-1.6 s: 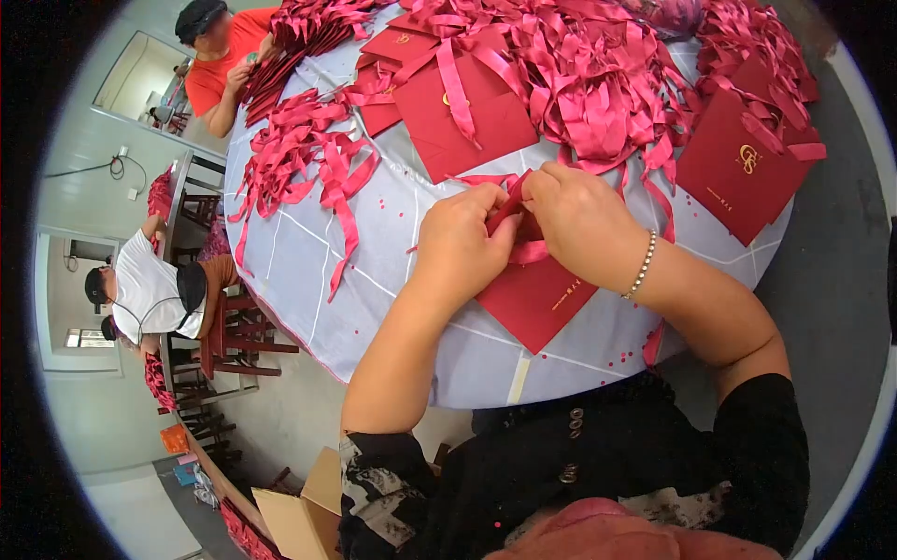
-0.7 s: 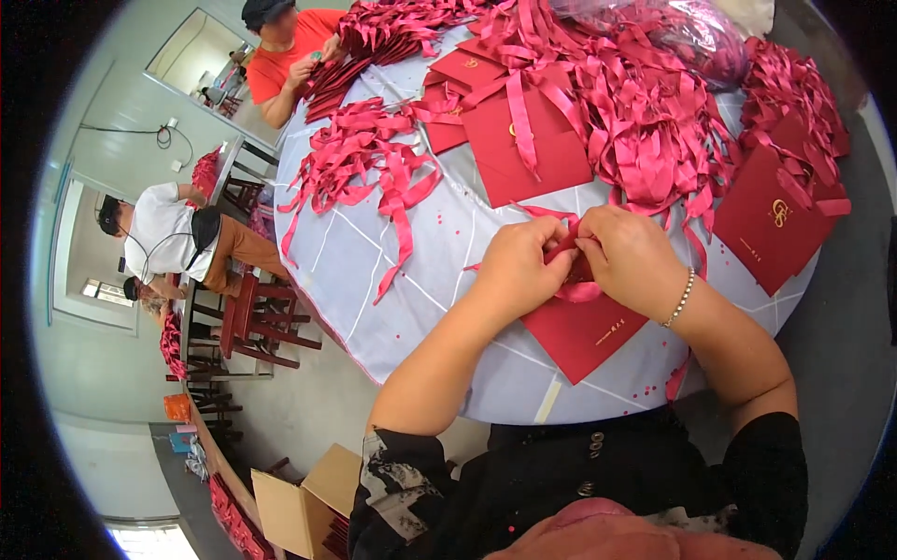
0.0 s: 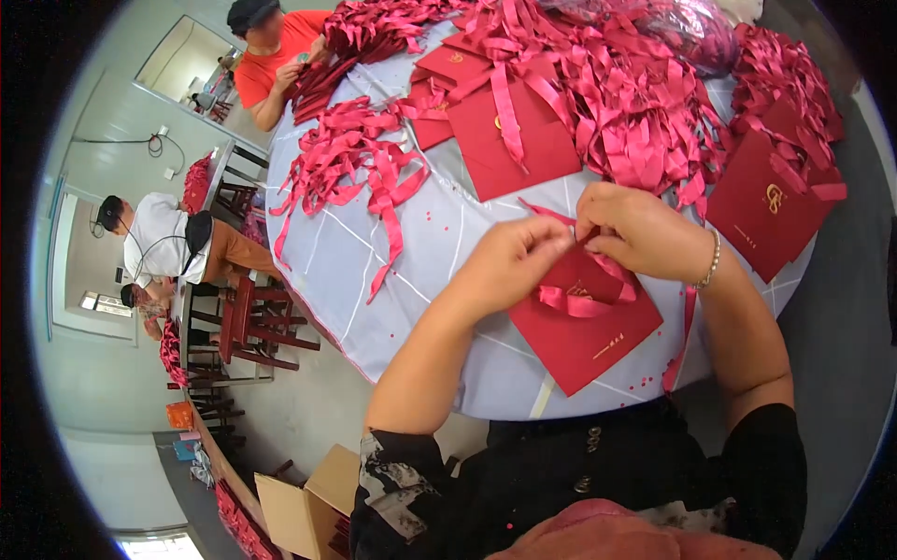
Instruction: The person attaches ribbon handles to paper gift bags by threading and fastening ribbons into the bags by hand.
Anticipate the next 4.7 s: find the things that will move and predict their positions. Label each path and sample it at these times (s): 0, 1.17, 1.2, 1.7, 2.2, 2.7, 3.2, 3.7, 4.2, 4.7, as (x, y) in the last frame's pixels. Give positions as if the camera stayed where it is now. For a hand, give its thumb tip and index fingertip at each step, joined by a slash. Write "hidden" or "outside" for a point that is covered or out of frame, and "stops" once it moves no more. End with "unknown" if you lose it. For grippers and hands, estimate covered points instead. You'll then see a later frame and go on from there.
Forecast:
red paper gift bag: (582, 311) (579, 323) (582, 322) (582, 329) (589, 317) (625, 299) (632, 320) (765, 219) (777, 178) (780, 147)
pink satin ribbon: (582, 304) (584, 288) (587, 291) (572, 300) (580, 291) (614, 251) (616, 282) (825, 198) (819, 154) (808, 111)
stack of red gift bags with ribbons: (778, 151) (778, 151) (778, 151) (778, 151) (778, 151) (778, 151) (778, 151) (778, 151) (792, 125) (790, 106)
left hand: (564, 252)/(571, 241) (491, 220)/(492, 222) (488, 216)/(490, 218) (567, 259)/(572, 264) (556, 226)/(553, 240) (565, 243)/(567, 240) (564, 246)/(569, 241) (552, 230)/(559, 231) (551, 235)/(556, 237) (578, 287)/(580, 272)
right hand: (595, 247)/(588, 237) (623, 256)/(626, 251) (622, 257)/(626, 251) (605, 267)/(601, 258) (622, 254)/(620, 246) (706, 262)/(709, 231) (643, 283)/(654, 247) (787, 230)/(829, 209) (758, 211)/(823, 176) (771, 166)/(827, 152)

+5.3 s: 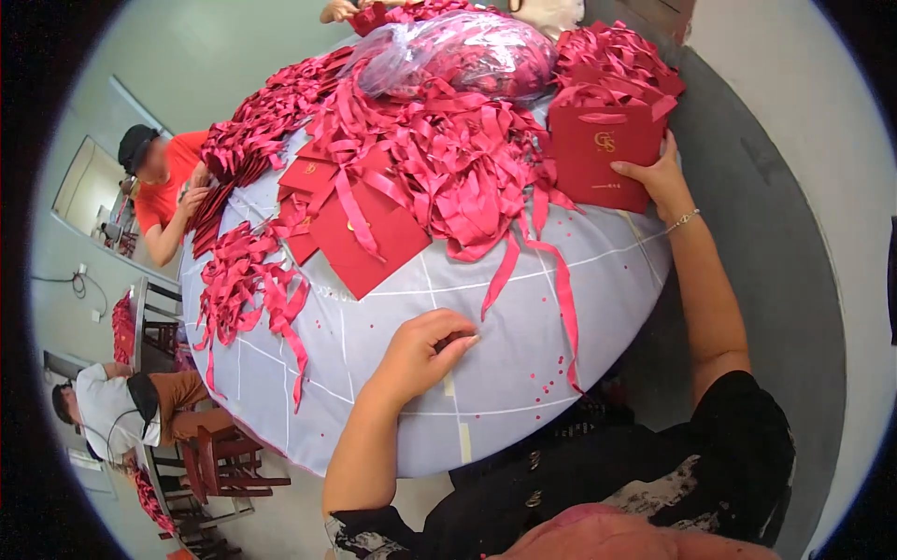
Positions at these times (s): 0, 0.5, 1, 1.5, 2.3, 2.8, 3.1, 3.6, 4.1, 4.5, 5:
red paper gift bag: (604, 154) (610, 125) (613, 129) (604, 131) (596, 149) (615, 159) stops
red paper gift bag: (367, 238) (367, 238) (367, 238) (367, 238) (367, 238) (367, 238) (364, 236) (417, 278) (436, 307) (437, 303) (443, 310)
pink satin ribbon: (603, 119) (611, 91) (617, 99) (611, 97) (618, 124) stops
pink satin ribbon: (565, 297) (565, 297) (565, 297) (565, 297) (565, 297) (565, 297) (549, 273) (506, 278) (457, 300) (459, 297) (531, 302)
stack of red gift bags with ribbons: (611, 101) (611, 81) (611, 83) (604, 82) (602, 92) (603, 103) stops
left hand: (470, 343)/(470, 332) (470, 341)/(471, 329) (468, 341)/(469, 331) (468, 340)/(468, 331) (464, 343)/(467, 329) (439, 313)/(434, 303) (387, 281)/(357, 261) (421, 311)/(399, 300) (414, 312)/(390, 292) (414, 305)/(395, 279) (412, 311)/(402, 275)
right hand: (610, 165)/(651, 128) (620, 132)/(635, 113) (628, 134)/(643, 108) (630, 106)/(643, 51) (619, 158)/(602, 116) (592, 369)/(567, 364) (554, 339)/(545, 335) (428, 242)/(408, 249) (450, 331)/(440, 308) (456, 331)/(447, 303) (421, 281)/(421, 270)

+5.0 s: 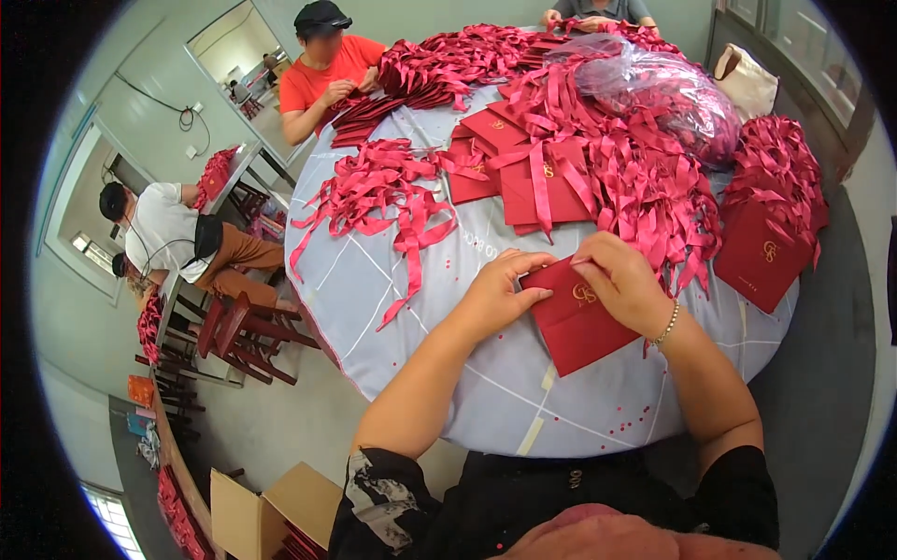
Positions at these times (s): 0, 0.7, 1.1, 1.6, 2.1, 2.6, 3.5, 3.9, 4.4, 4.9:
red paper gift bag: (582, 311) (584, 335) (586, 329) (580, 324) (578, 328) (584, 327) (584, 357) (592, 362) (575, 362) (568, 372)
pink satin ribbon: (648, 343) (573, 286) (669, 287) (666, 290) (668, 294) (659, 314) (584, 320) (588, 325) (555, 329) (545, 346)
left hand: (546, 298)/(554, 263) (554, 313)/(559, 281) (552, 307)/(553, 289) (544, 300)/(544, 284) (546, 302)/(546, 288) (547, 302)/(551, 283) (538, 333)/(551, 334) (548, 335)/(559, 335) (505, 269)/(514, 252) (556, 317)/(562, 317)
right hand: (574, 276)/(578, 267) (573, 293)/(571, 282) (577, 275)/(572, 259) (572, 289)/(566, 282) (565, 293)/(566, 289) (563, 293)/(565, 292) (566, 329)/(573, 313) (571, 307)/(576, 296) (558, 318)/(564, 311) (567, 356)/(572, 336)

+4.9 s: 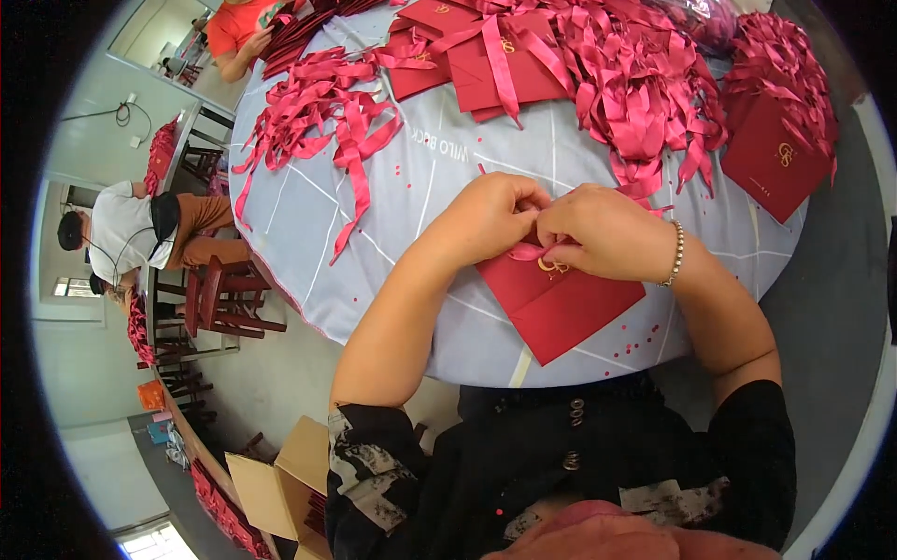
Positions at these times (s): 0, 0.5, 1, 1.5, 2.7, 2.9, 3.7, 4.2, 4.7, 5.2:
red paper gift bag: (558, 284) (536, 246) (545, 255) (547, 256) (559, 266) (560, 269) (560, 305) (560, 325) (549, 277) (519, 274)
pink satin ribbon: (527, 252) (556, 188) (570, 209) (544, 233) (529, 244) (534, 247) (574, 283) (562, 321) (540, 224) (536, 183)
left hand: (537, 217)/(544, 216) (509, 198)/(503, 196) (519, 213)/(515, 202) (526, 214)/(522, 199) (537, 213)/(534, 205) (541, 220)/(538, 211) (547, 239)/(550, 234) (528, 247)/(538, 237) (459, 158)/(454, 143) (570, 244)/(535, 172)
right hand: (555, 263)/(559, 239) (623, 152)/(624, 150) (593, 131)/(567, 132) (555, 192)/(552, 190) (555, 207)/(558, 204) (561, 204)/(570, 202) (585, 237)/(581, 219) (601, 272)/(603, 256) (584, 222)/(591, 207) (579, 196)/(566, 172)

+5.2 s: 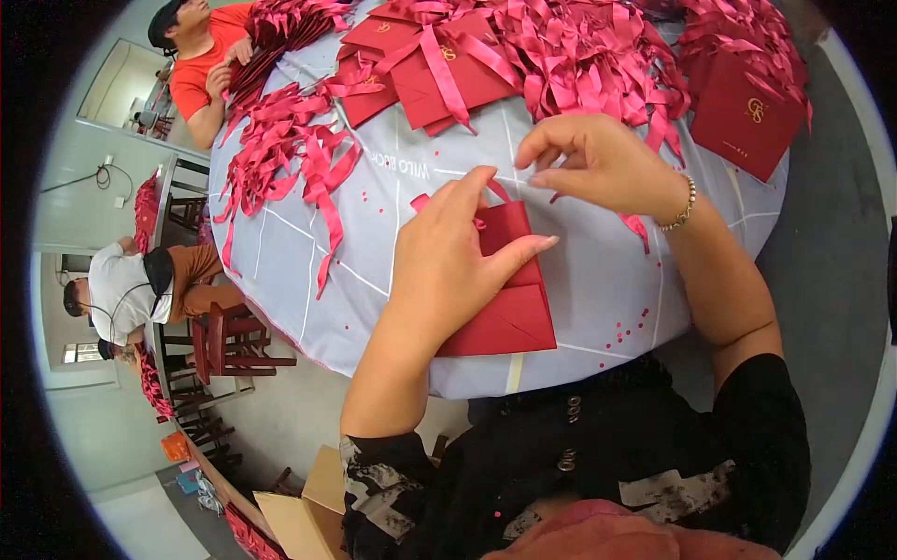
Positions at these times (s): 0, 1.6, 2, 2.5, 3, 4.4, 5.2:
red paper gift bag: (491, 283) (548, 271) (549, 269) (543, 265) (541, 268) (567, 281) (565, 275)
pink satin ribbon: (493, 189) (484, 164) (487, 165) (490, 162) (488, 161) (501, 174) (503, 172)
pink satin ribbon: (634, 224) (601, 187) (548, 158) (538, 152) (545, 154) (586, 170) (560, 157)
left hand: (538, 244)/(490, 178) (498, 238)/(484, 221) (505, 234)/(489, 219) (498, 231)/(485, 214) (495, 232)/(485, 216) (506, 237)/(502, 236) (509, 230)/(504, 230)
right hand: (539, 194)/(523, 172) (507, 223)/(513, 223) (516, 220)/(516, 216) (519, 220)/(518, 218) (515, 215)/(520, 210) (542, 238)/(536, 225) (529, 240)/(536, 231)

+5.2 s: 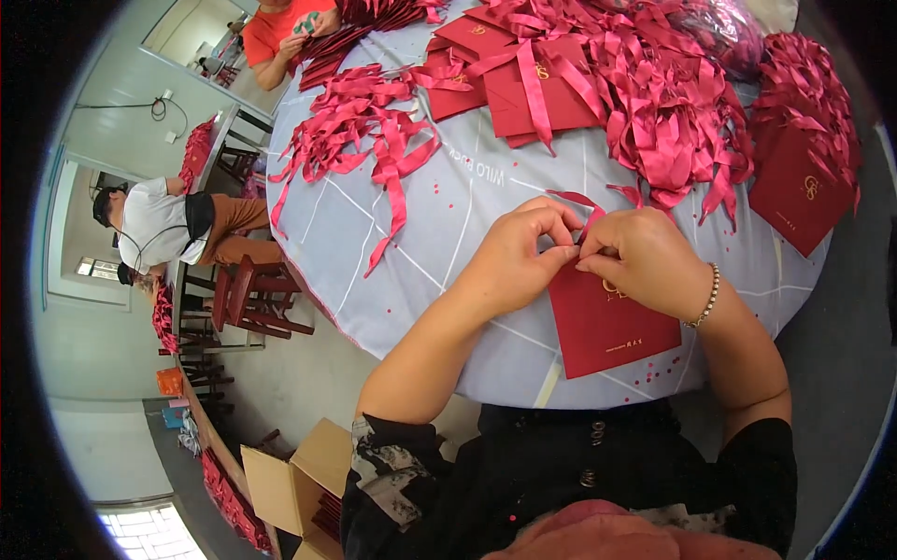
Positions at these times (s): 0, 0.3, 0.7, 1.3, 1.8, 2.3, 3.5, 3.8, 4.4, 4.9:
red paper gift bag: (611, 308) (609, 297) (605, 298) (606, 313) (614, 336) (618, 335) (610, 317) (611, 315) (583, 286) (573, 267)
pink satin ribbon: (575, 199) (573, 191) (576, 192) (579, 212) (576, 225) (578, 227) (621, 209) (620, 208) (572, 194) (546, 179)
pink satin ribbon: (631, 197) (595, 252) (594, 250) (593, 278) (598, 306) (604, 297) (585, 294) (587, 297) (576, 265) (599, 208)
left hand: (568, 255)/(564, 253) (565, 244)/(561, 241) (564, 244)/(559, 241) (560, 261)/(573, 261) (560, 304)/(566, 300) (569, 297)/(576, 291) (576, 261)/(593, 248) (579, 267)/(596, 251) (556, 248)/(556, 239) (540, 231)/(545, 217)
right hand: (586, 268)/(594, 261) (583, 258)/(596, 242) (575, 254)/(589, 246) (602, 271)/(598, 254) (607, 301)/(601, 286) (611, 294)/(607, 285) (589, 298)/(589, 288) (595, 303)/(591, 293) (622, 263)/(623, 256) (666, 167)/(659, 147)

